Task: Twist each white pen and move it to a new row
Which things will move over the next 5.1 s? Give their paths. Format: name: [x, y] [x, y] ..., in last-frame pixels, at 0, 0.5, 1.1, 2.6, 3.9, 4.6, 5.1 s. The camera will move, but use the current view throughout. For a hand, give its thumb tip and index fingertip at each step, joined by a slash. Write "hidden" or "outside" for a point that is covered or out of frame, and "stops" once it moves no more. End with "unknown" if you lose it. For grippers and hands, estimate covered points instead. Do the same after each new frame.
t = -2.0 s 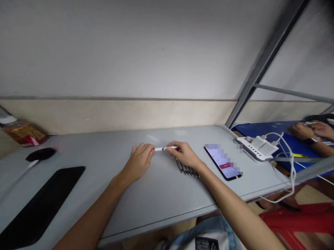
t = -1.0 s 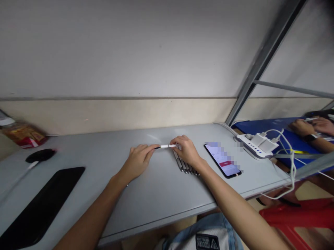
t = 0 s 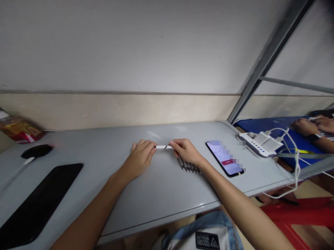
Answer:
white pen with grey grip: [162, 147] [160, 147] [161, 146] [184, 142] [170, 153] [174, 156] [174, 156]
white pen with grey grip: hidden hidden hidden [132, 167] [132, 167] [131, 165] [156, 153]
left hand: [156, 149]/[158, 151] [153, 148]/[155, 150] [153, 147]/[155, 148] [149, 145]/[150, 146] [134, 150]/[133, 147] [133, 153]/[133, 150] [160, 149]/[162, 150]
right hand: [171, 143]/[171, 153] [170, 150]/[170, 148] [170, 149]/[169, 149] [185, 129]/[183, 125] [165, 145]/[162, 140] [170, 144]/[169, 142] [163, 153]/[157, 146]

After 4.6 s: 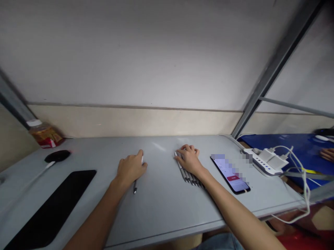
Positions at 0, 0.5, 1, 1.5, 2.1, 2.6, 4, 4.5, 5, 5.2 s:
white pen with grey grip: [139, 174] [164, 163] [165, 156] [164, 158] [164, 156] [166, 156] [172, 153] [167, 157] stops
left hand: [142, 162]/[142, 160] [169, 160]/[170, 161] [161, 158]/[164, 158] [157, 158]/[158, 165] [161, 157]/[161, 161] [161, 159]/[162, 158] stops
right hand: [177, 155]/[176, 154] [171, 164]/[166, 157] [179, 151]/[177, 165] [176, 156]/[177, 164] [176, 157]/[175, 156] [177, 157]/[175, 151] [183, 152]/[179, 151] [177, 158]/[172, 156] [178, 157]/[176, 159] [177, 159]/[176, 158]

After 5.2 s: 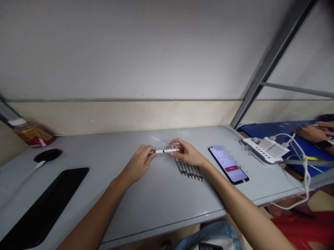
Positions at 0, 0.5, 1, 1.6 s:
right hand: [171, 152]/[171, 151] [172, 150]/[172, 155] [173, 148]/[171, 154] [172, 151]/[173, 160]

